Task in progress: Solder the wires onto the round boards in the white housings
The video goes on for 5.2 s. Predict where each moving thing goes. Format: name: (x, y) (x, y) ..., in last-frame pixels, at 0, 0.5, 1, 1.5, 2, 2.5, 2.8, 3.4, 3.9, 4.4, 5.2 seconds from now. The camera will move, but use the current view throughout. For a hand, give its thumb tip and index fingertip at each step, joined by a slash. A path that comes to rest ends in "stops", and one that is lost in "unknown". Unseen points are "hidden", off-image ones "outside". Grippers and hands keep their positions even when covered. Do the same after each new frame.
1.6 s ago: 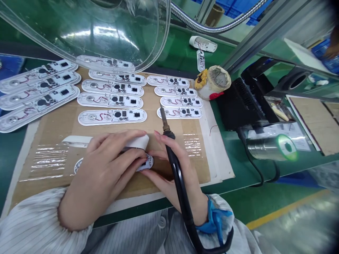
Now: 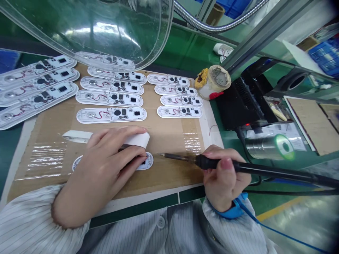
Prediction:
black soldering iron: (238, 167) (262, 148) (253, 128) (167, 169) (211, 171) (231, 173) (226, 173) (236, 171) (228, 170) (222, 171) (229, 177)
white curved plastic housing: (107, 139) (108, 138) (106, 148) (105, 144) (107, 141) (105, 143) (105, 142) stops
left hand: (142, 152)/(143, 157) (112, 161)/(137, 160) (123, 166)/(141, 159) (137, 165)/(146, 166) (135, 160)/(136, 167) (140, 161)/(138, 168) (142, 160)/(139, 167) (135, 160)/(142, 164) (136, 157)/(139, 161) (135, 157)/(138, 163) (137, 159)/(139, 168)
right hand: (222, 156)/(205, 158) (271, 137)/(240, 134) (245, 108)/(245, 95) (141, 172)/(152, 137) (175, 157)/(186, 134) (201, 160)/(189, 165) (197, 162)/(186, 166) (227, 158)/(205, 163) (211, 156)/(193, 163) (195, 160)/(185, 163) (215, 165)/(196, 170)

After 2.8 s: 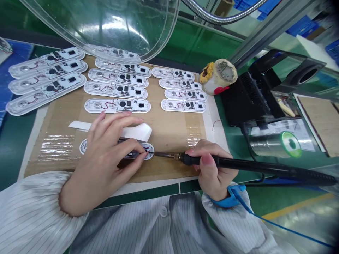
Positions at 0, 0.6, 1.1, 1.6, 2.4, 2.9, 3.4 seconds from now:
black soldering iron: (228, 163) (238, 160) (230, 159) (224, 160) (231, 166) (224, 167) (225, 167)
left hand: (145, 149)/(143, 156) (139, 149)/(145, 153) stops
right hand: (200, 152)/(189, 156) (229, 148)/(207, 153) (213, 146)/(195, 153) (197, 150)/(187, 153) (217, 154)/(198, 160) (199, 155)/(188, 159) (201, 155)/(189, 159)

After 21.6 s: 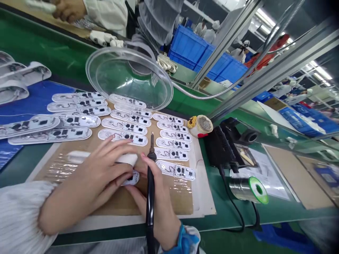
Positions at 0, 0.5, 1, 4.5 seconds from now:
black soldering iron: (151, 187) (195, 185) (188, 190) (151, 190)
right hand: (128, 189)/(142, 157) (185, 176)/(175, 176) (171, 182)/(165, 180) (130, 188)/(140, 157)

